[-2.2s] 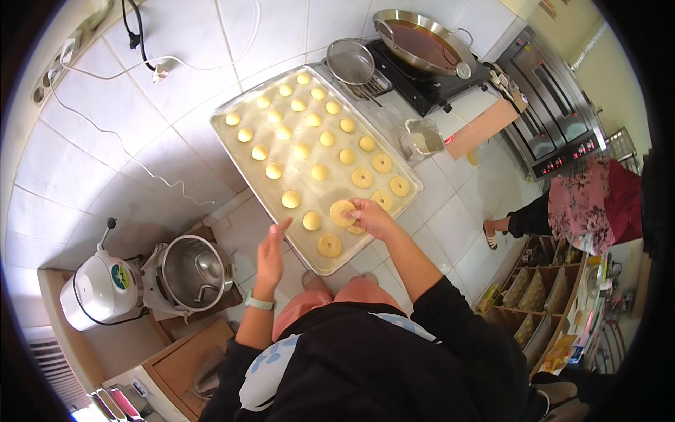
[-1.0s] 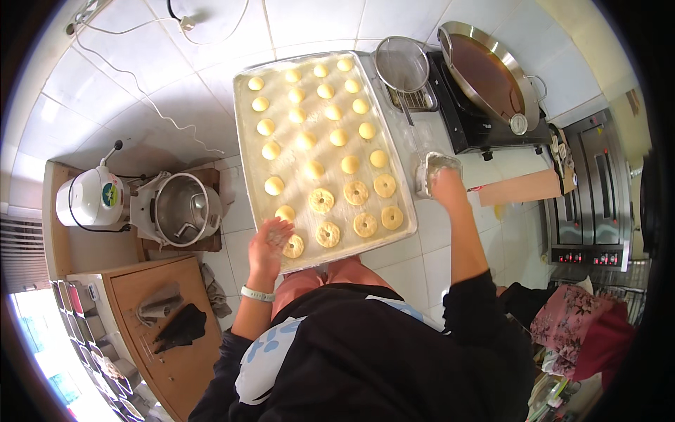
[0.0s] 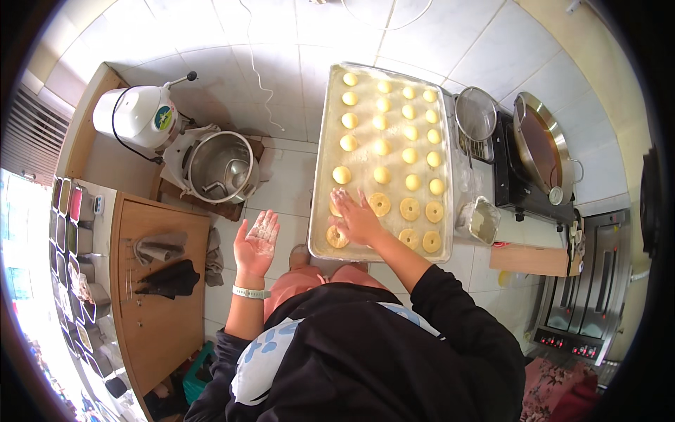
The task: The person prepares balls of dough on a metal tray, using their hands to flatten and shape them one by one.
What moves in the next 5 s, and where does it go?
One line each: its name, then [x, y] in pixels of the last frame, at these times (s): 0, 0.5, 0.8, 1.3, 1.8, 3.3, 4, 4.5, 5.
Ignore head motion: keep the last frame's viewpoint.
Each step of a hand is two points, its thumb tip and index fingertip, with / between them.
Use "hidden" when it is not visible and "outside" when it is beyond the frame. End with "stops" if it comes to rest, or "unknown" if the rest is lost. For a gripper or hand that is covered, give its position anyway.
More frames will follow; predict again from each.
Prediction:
yellow dough piece: [336, 207] [336, 207] [341, 205] [348, 206] [409, 208] [414, 225] [417, 233] [423, 235] [416, 233]
left hand: [245, 221]/[264, 212] [251, 221]/[265, 212] [287, 223]/[303, 220] [340, 206]/[346, 210] [402, 211]/[403, 201] [407, 205]/[407, 209] [412, 216]/[410, 220] [416, 216]/[415, 222] [412, 214]/[409, 217]
right hand: [335, 220]/[336, 195] [349, 213]/[346, 208] [344, 218]/[343, 205] [346, 224]/[356, 207] [408, 214]/[416, 199] [416, 221]/[416, 207] [420, 230]/[423, 215] [424, 231]/[425, 215] [415, 230]/[417, 212]

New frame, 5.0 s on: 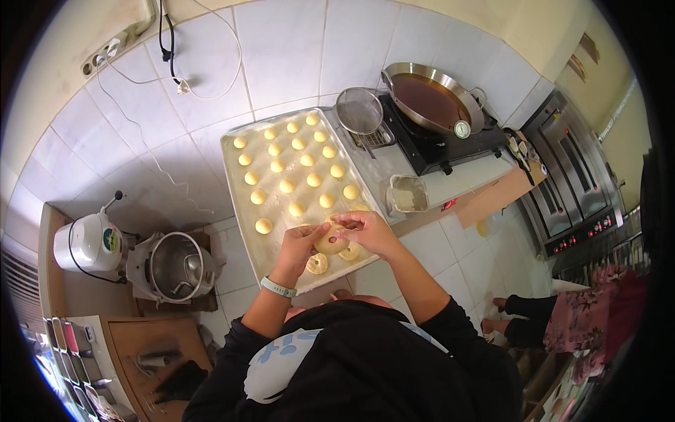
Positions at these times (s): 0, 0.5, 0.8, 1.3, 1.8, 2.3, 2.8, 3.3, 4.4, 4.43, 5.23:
yellow dough piece: [331, 238] [325, 225] [308, 230] [272, 250] [272, 245] [272, 245] [272, 245] [272, 245] [272, 245] [272, 245] hidden
left hand: [326, 225]/[329, 230] [288, 215]/[307, 205] [262, 230]/[278, 220] [198, 272]/[207, 269] [275, 269]/[277, 262] [282, 276]/[286, 266] [293, 259]/[292, 254] [320, 245]/[320, 243] [284, 214]/[302, 210] [280, 216]/[298, 211] [265, 240]/[275, 232]
right hand: [335, 237]/[331, 221] [328, 225]/[320, 215] [312, 232]/[305, 221] [279, 250]/[274, 240] [346, 249]/[347, 245] [375, 252]/[375, 249] [400, 203]/[400, 202] [397, 204]/[396, 205] [344, 210]/[351, 187] [342, 211]/[349, 188] [338, 213]/[345, 190]

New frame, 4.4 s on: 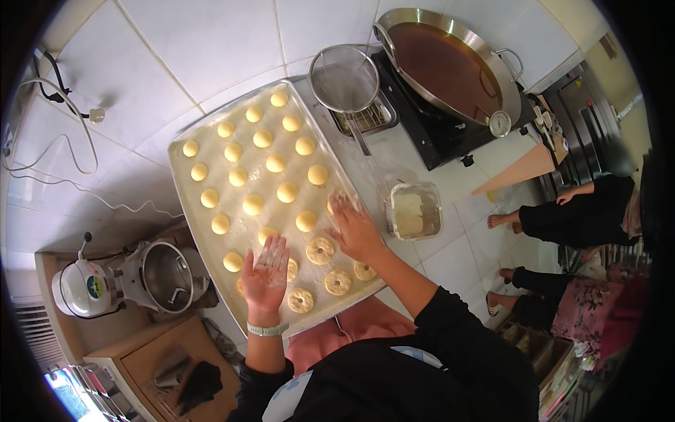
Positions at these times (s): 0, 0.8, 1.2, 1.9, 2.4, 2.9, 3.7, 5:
yellow dough piece: [334, 206] [334, 206] [335, 205] [337, 205] [350, 221] [366, 242] [331, 270] [298, 269]
left hand: [248, 251]/[270, 237] [238, 276]/[249, 263] [237, 276]/[245, 265] [246, 267]/[257, 254] [329, 244]/[337, 238] [350, 246]/[356, 237] [310, 263]/[319, 257] [287, 269]/[296, 267]
right hand: [328, 229]/[334, 197] [323, 230]/[330, 196] [352, 212]/[343, 199] [339, 221]/[337, 209] [331, 250]/[340, 234] [362, 246]/[360, 232] [326, 268]/[322, 253] [298, 272]/[291, 258]

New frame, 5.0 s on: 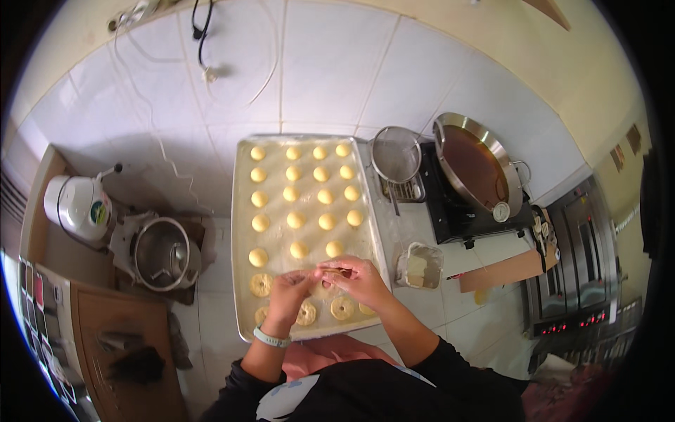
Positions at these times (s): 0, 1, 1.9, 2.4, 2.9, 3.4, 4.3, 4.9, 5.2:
yellow dough piece: [331, 271] [341, 284] [361, 252] [362, 244] stops
yellow dough piece: [334, 249] [334, 249] [334, 249] [334, 249] [334, 249] [334, 249] [331, 249] [318, 271] [315, 262]
left hand: [317, 272]/[321, 275] [332, 271]/[337, 276] [321, 270]/[320, 264] [300, 272]/[303, 268] [319, 256]/[348, 265] [258, 274]/[280, 270] [261, 283]/[275, 276] [315, 275]/[322, 276] [313, 265]/[322, 264]
right hand: [327, 276]/[323, 265] [350, 282]/[345, 271] [361, 253]/[359, 248] [421, 271]/[418, 268] [348, 291]/[350, 270] [319, 271]/[324, 246] [342, 260]/[337, 251] [323, 287]/[326, 274] [322, 281]/[323, 266]

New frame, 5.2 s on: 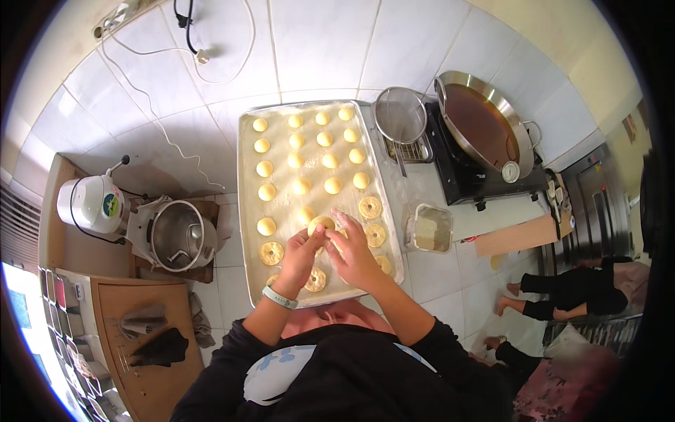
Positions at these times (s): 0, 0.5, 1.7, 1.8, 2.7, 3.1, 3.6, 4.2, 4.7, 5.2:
yellow dough piece: [321, 226] [311, 221] [260, 245] [253, 249] [283, 248] [299, 255] [300, 257] [338, 211] stops
left hand: [320, 229]/[329, 228] [307, 224]/[307, 210] [252, 232]/[264, 234] [248, 235]/[259, 236] [275, 234]/[285, 239] [292, 236]/[300, 242] [296, 239]/[300, 242] [254, 251]/[260, 250] [283, 235]/[293, 238] [241, 227]/[273, 229]
right hand: [329, 245]/[329, 229] [324, 223]/[325, 208] [268, 240]/[269, 227] [259, 247]/[259, 232] [292, 247]/[291, 234] [306, 246]/[303, 231] [301, 260]/[295, 243] [366, 205]/[365, 196] [426, 228]/[429, 228] [297, 237]/[304, 209]

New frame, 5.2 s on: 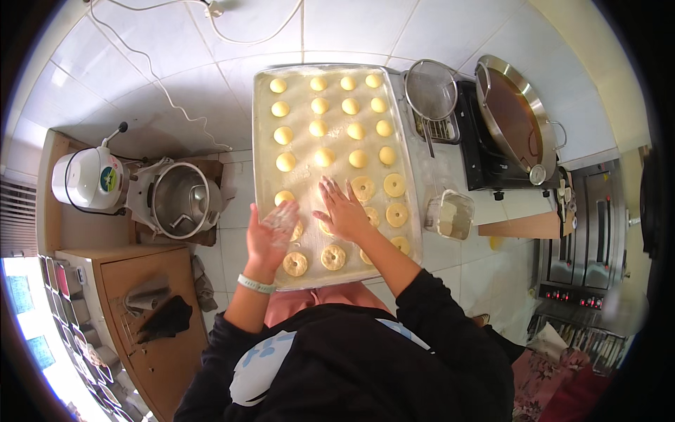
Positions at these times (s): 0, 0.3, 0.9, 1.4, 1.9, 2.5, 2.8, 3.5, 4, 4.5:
yellow dough piece: [327, 193] [327, 193] [326, 192] [317, 205] [304, 213] [280, 221] [267, 225] [258, 250] [260, 251] [260, 258]
left hand: [255, 204]/[289, 204] [226, 228]/[247, 220] [231, 226]/[248, 216] [290, 213]/[303, 216] [306, 207]/[317, 210] [284, 215]/[288, 201] [269, 218]/[275, 204] [257, 226]/[268, 221] [264, 227]/[273, 228] [267, 237]/[276, 238]
right hand: [315, 213]/[323, 183] [315, 212]/[321, 183] [337, 198]/[334, 192] [316, 212]/[321, 199] [315, 230]/[317, 211] [298, 219]/[298, 199] [280, 225]/[280, 204] [281, 238]/[281, 222] [283, 244]/[284, 229] [277, 254]/[278, 238]

